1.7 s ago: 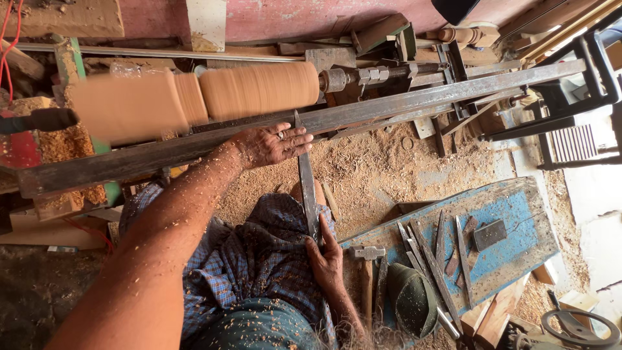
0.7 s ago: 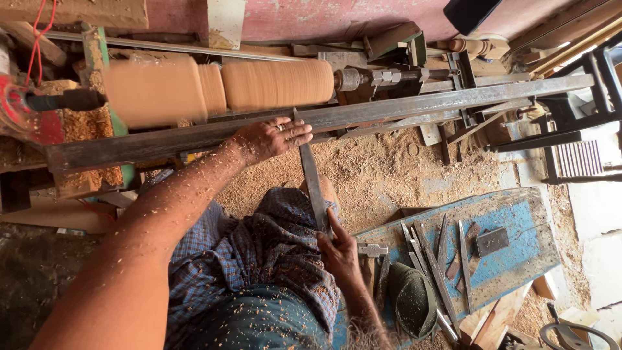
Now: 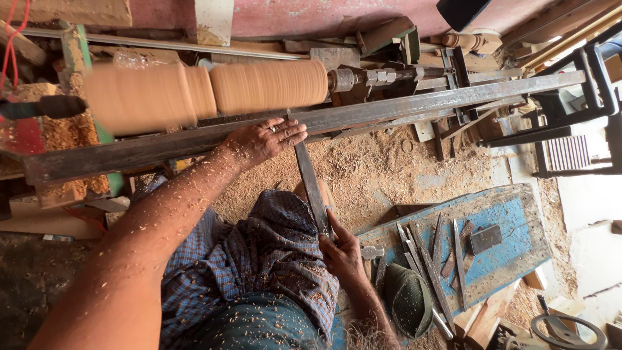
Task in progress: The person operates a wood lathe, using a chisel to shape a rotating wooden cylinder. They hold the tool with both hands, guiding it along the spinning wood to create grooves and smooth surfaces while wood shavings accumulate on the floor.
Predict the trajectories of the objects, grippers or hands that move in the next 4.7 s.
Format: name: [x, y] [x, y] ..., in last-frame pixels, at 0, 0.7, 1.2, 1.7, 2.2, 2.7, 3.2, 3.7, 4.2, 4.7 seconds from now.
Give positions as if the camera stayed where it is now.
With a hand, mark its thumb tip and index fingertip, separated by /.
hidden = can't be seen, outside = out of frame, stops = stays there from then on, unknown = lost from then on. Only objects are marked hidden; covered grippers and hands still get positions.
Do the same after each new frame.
left hand: [277, 139]/[306, 132] [290, 133]/[315, 130] [288, 136]/[315, 129] [286, 136]/[311, 133] [286, 137]/[311, 131] [279, 136]/[306, 132] [279, 139]/[307, 134] [276, 135]/[303, 135] [280, 141]/[302, 132] [275, 132]/[301, 132]
right hand: [320, 237]/[327, 211] [327, 235]/[334, 209] [326, 236]/[334, 208] [326, 235]/[334, 209] [325, 235]/[330, 209] [323, 236]/[329, 211] [333, 234]/[337, 208] [326, 238]/[331, 212] [330, 233]/[334, 209] [323, 233]/[327, 205]

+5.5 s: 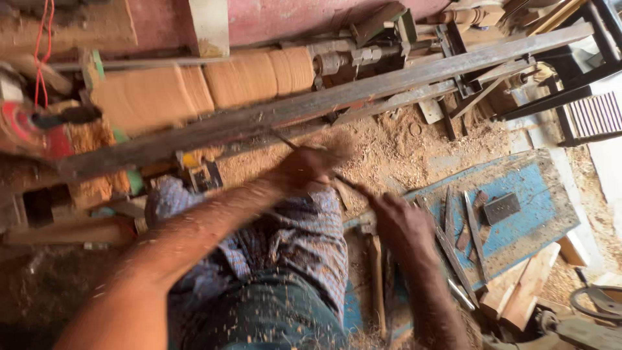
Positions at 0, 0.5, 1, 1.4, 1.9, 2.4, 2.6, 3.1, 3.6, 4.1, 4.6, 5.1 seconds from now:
long flat dark steel chisel with pointed tip: [350, 184] [331, 194] [316, 188] [316, 182] [316, 177] [314, 175] [315, 175] [314, 175] [317, 177] [312, 175] [318, 174] [327, 174]
left hand: [342, 183]/[347, 143] [336, 153]/[342, 161] [281, 149]/[302, 130] [277, 136]/[302, 129] [283, 138]/[302, 127] [284, 137]/[302, 125] [281, 133]/[301, 126] [281, 132]/[303, 124] [273, 124]/[304, 120] [274, 127]/[305, 123] [279, 133]/[305, 121] [277, 134]/[301, 122]
right hand: [370, 208]/[370, 192] [331, 232]/[343, 202] [319, 227]/[328, 192] [319, 224]/[330, 191] [323, 217]/[330, 190] [320, 216]/[328, 189] [323, 216]/[330, 190] [319, 215]/[328, 189] [326, 215]/[332, 189] [321, 214]/[329, 188] [325, 213]/[334, 188] [335, 205]/[338, 178]

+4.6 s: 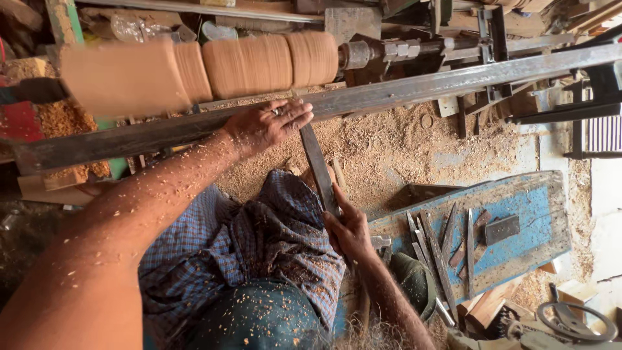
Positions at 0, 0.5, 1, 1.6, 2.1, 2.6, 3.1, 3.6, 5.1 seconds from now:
long flat dark steel chisel with pointed tip: [321, 173] [333, 176] [325, 170] [321, 175] [316, 170] [307, 181] [313, 175] [311, 177] [322, 174]
left hand: [280, 123]/[311, 113] [279, 125]/[307, 114] [282, 122]/[305, 111] [280, 119]/[305, 114] [283, 119]/[304, 109] [278, 113]/[302, 108] [272, 113]/[304, 109] [272, 116]/[301, 109] [285, 119]/[303, 102]
right hand: [325, 217]/[337, 188] [337, 209]/[342, 178] [326, 212]/[328, 185] [322, 218]/[330, 187] [313, 216]/[323, 186] [303, 216]/[318, 185] [310, 216]/[323, 185] [310, 216]/[320, 185] [326, 217]/[337, 188]

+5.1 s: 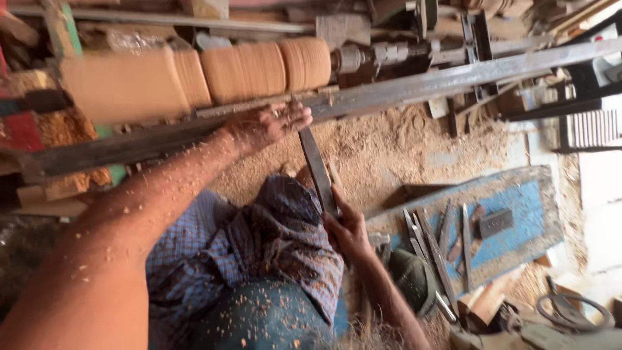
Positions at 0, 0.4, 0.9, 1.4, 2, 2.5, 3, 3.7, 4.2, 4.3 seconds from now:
long flat dark steel chisel with pointed tip: [318, 173] [326, 172] [337, 168] [383, 253] [473, 255] [465, 270] stops
flat tapered steel chisel with sharp point: [444, 231] [444, 231] [444, 231] [444, 231] [444, 231] [444, 231] [456, 247] [358, 247] [309, 197] [310, 194]
left hand: [280, 122]/[297, 105] [278, 118]/[308, 110] [285, 117]/[309, 103] [286, 166]/[296, 160] [248, 252]/[249, 232] [212, 250]/[208, 235] [237, 240]/[227, 226] [385, 238]/[379, 212] [328, 217]/[323, 231] [323, 218]/[305, 229]
right hand: [323, 216]/[332, 188] [334, 208]/[342, 177] [345, 203]/[352, 177] [359, 284]/[368, 272] [453, 283]/[456, 282] [444, 253]/[442, 246] [431, 243]/[440, 243] [346, 237]/[360, 215] [317, 261]/[326, 229] [319, 256]/[332, 229]

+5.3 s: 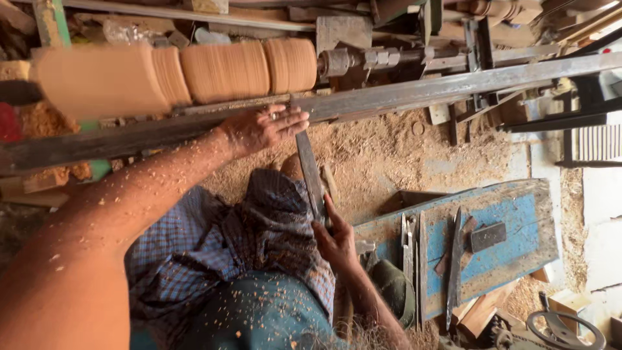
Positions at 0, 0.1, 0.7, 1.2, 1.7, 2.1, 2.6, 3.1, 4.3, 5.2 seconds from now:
flat tapered steel chisel with sharp point: [311, 179] [310, 173] [314, 191] [317, 159] [318, 163] [313, 163] [300, 172] [302, 163] [333, 153] [331, 163]
left hand: [270, 117]/[308, 123] [265, 117]/[308, 124] [264, 113]/[302, 117] [272, 124]/[300, 122] [277, 126]/[303, 120] [278, 127]/[302, 118] [274, 114]/[301, 112] [275, 118]/[302, 111] [271, 114]/[294, 102] [270, 112]/[300, 107]
right hand: [314, 223]/[328, 194] [315, 226]/[328, 197] [319, 222]/[328, 193] [312, 225]/[323, 197] [312, 228]/[325, 198] [311, 226]/[323, 198] [299, 220]/[314, 190] [308, 217]/[321, 191] [295, 213]/[305, 187] [307, 216]/[315, 188]

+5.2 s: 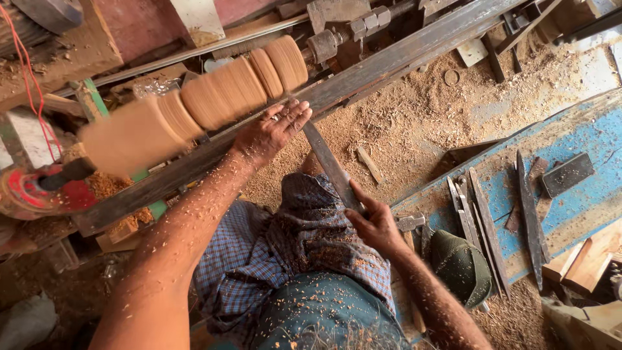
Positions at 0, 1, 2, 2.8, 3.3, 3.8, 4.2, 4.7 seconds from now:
flat tapered steel chisel with sharp point: [331, 168] [334, 168] [336, 176] [332, 171] [336, 169] [327, 177] [330, 168] [342, 158]
left hand: [284, 125]/[310, 111] [281, 125]/[313, 116] [277, 127]/[316, 115] [286, 129]/[311, 117] [285, 130]/[312, 118] [279, 127]/[303, 117] [271, 129]/[302, 118] [276, 128]/[303, 114]
right hand: [347, 216]/[349, 186] [350, 214]/[357, 184] [352, 226]/[356, 197] [353, 219]/[358, 190] [357, 217]/[362, 187] [344, 224]/[347, 193] [353, 212]/[353, 185] [372, 196]/[366, 170]

